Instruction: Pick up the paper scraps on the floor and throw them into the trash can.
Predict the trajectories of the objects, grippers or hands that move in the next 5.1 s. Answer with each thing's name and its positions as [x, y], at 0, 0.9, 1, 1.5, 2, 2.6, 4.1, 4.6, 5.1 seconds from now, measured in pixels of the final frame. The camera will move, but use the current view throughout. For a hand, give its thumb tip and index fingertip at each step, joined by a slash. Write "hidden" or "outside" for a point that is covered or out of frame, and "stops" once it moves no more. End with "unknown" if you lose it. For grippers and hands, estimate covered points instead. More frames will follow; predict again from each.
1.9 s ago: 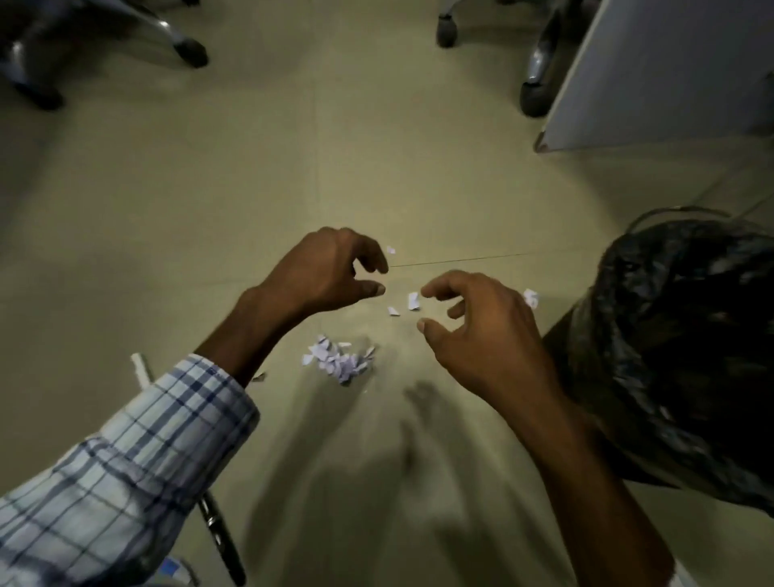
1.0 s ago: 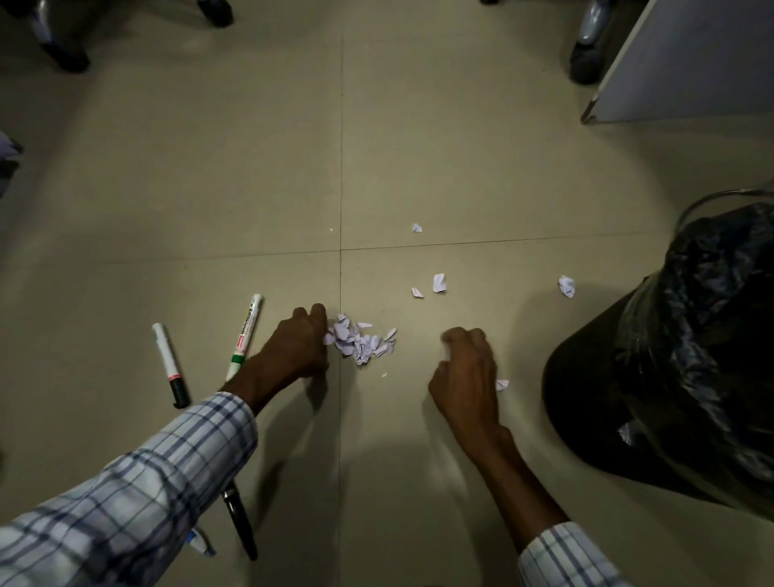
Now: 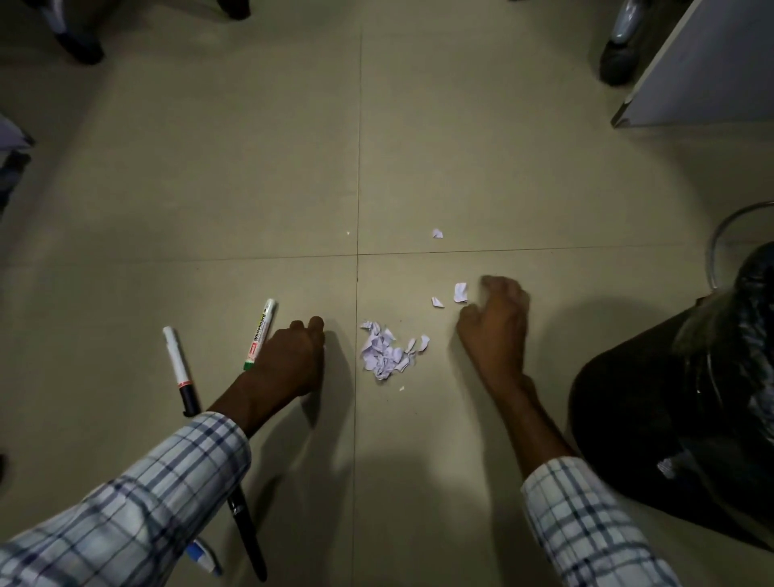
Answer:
pile of white paper scraps: [388, 352] [388, 349] [382, 350] [392, 347] [396, 348] [394, 349] [753, 426] stops
left hand: [314, 359]/[315, 331] [356, 362]/[352, 312] [358, 358]/[354, 306] [351, 366]/[350, 309] [363, 373]/[365, 307] [394, 363]/[382, 346] outside [401, 376]/[401, 299] [408, 375]/[414, 351]
right hand: [477, 313]/[481, 290] [419, 303]/[401, 275] [407, 329]/[384, 307] [496, 416]/[518, 378] [423, 369]/[433, 312] [387, 337]/[394, 350] outside [425, 393]/[435, 333] [422, 387]/[420, 382]

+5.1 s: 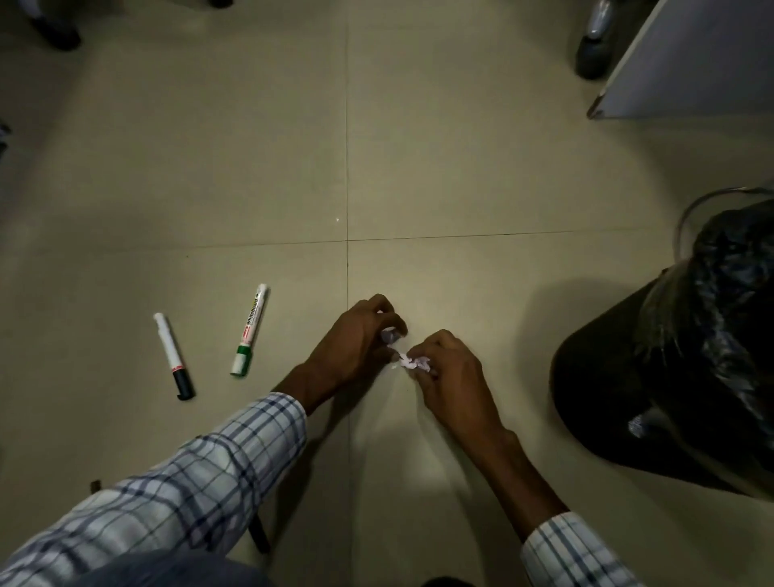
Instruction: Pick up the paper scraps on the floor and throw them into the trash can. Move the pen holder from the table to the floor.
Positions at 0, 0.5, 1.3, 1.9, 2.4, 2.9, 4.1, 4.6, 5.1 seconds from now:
small bunch of paper scraps: [410, 361] [418, 366] [637, 264] hidden hidden hidden hidden hidden hidden
left hand: [399, 353]/[404, 331] [391, 353]/[395, 353] [539, 230]/[555, 228] outside unknown
right hand: [412, 364]/[411, 360] [421, 368]/[419, 369] [625, 270]/[625, 254] outside unknown

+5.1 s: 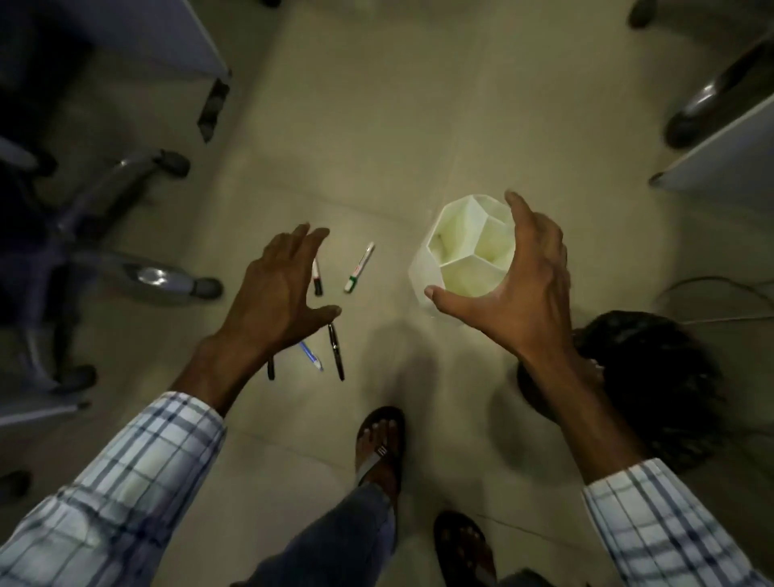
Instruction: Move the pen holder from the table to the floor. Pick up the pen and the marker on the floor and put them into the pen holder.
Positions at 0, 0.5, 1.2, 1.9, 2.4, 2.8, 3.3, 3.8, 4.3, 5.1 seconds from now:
white octagonal pen holder: [466, 255] [398, 314] [404, 322] stops
thin black pencil: [271, 368] [271, 368] [271, 368] [297, 358] [298, 359] [338, 325] [383, 320] [382, 309] stops
blue pen: [310, 355] [310, 355] [310, 355] [319, 331] [317, 339] [349, 293] [410, 283] [420, 294] stops
glossy black pen: [336, 351] [336, 351] [336, 351] [336, 351] [336, 351] [336, 351] [336, 351] [336, 351] [344, 352] [443, 297]
white marker with black cap: [317, 276] [317, 276] [317, 276] [317, 276] [317, 276] [317, 276] [317, 276] [317, 276] [318, 266] [396, 301]
left hand: [337, 309]/[321, 227] [328, 344]/[307, 302] [288, 363]/[274, 343] [295, 364]/[287, 356] [300, 370]/[290, 356] [341, 323]/[335, 314] [382, 305]/[377, 299] [338, 300]/[341, 292] [331, 269]/[309, 262] [400, 298]/[393, 286]
right hand: [431, 291]/[514, 193] [383, 334]/[414, 276] [325, 345]/[329, 309] [324, 353]/[328, 356] [329, 362]/[331, 354] [346, 294]/[354, 294] [408, 288]/[414, 280] [342, 338]/[344, 332] [352, 362]/[356, 354] [435, 301]/[439, 297]

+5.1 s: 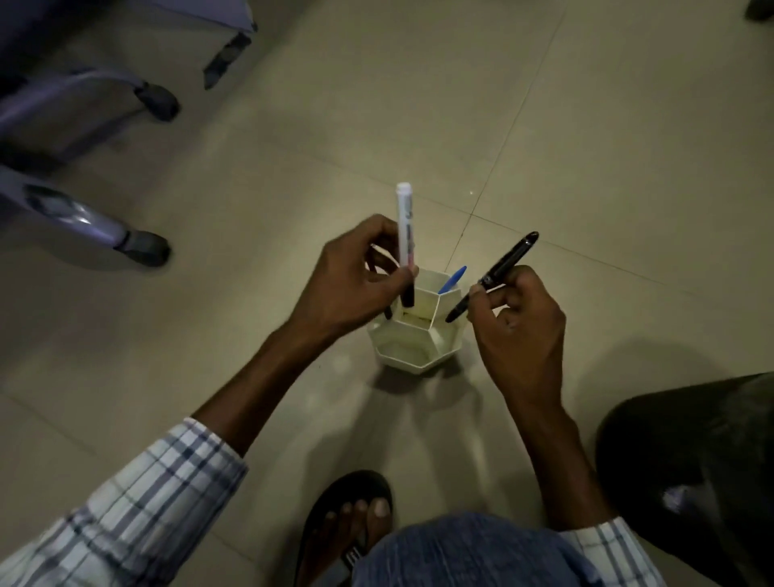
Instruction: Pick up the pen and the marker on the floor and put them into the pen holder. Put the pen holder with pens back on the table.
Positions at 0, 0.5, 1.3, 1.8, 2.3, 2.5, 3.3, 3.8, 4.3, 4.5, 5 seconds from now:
white octagonal pen holder: [417, 324] [417, 324] [417, 324] [417, 324] [417, 324] [417, 324] [417, 324] [416, 319] [430, 278] [458, 226] hidden
thin black pencil: [382, 300] [382, 300] [382, 300] [382, 300] [382, 300] [382, 300] [382, 300] [382, 300] [428, 228] [466, 161] hidden
blue pen: [452, 281] [452, 281] [452, 281] [452, 281] [452, 281] [452, 281] [452, 281] [452, 281] [493, 256] [543, 208] hidden
glossy black pen: [492, 276] [463, 299] [460, 308] [456, 309] [456, 309] [456, 309] [456, 309] [456, 309] [463, 299] [499, 259] hidden
white marker with black cap: [406, 244] [442, 260] [442, 304] [442, 304] [442, 304] [442, 304] [442, 304] [442, 304] [452, 265] [521, 148] hidden
white marker with green cap: [364, 247] [364, 247] [364, 247] [364, 247] [362, 254] [347, 236] [414, 341] [408, 348] [413, 316] [432, 275] hidden
left hand: [414, 267]/[406, 246] [432, 297]/[422, 273] [409, 279]/[405, 259] [354, 252]/[352, 241] [353, 278]/[350, 265] [346, 266]/[343, 253] [419, 352]/[422, 335] [360, 290]/[356, 270] [351, 290]/[352, 242] [360, 255]/[365, 195] unknown
right hand: [477, 284]/[485, 279] [450, 302]/[465, 291] [457, 293]/[470, 279] [458, 288]/[460, 267] [461, 288]/[463, 272] [460, 288]/[464, 265] [434, 357]/[467, 283] [416, 366]/[444, 297] [410, 327]/[459, 276] [425, 284]/[496, 238] unknown

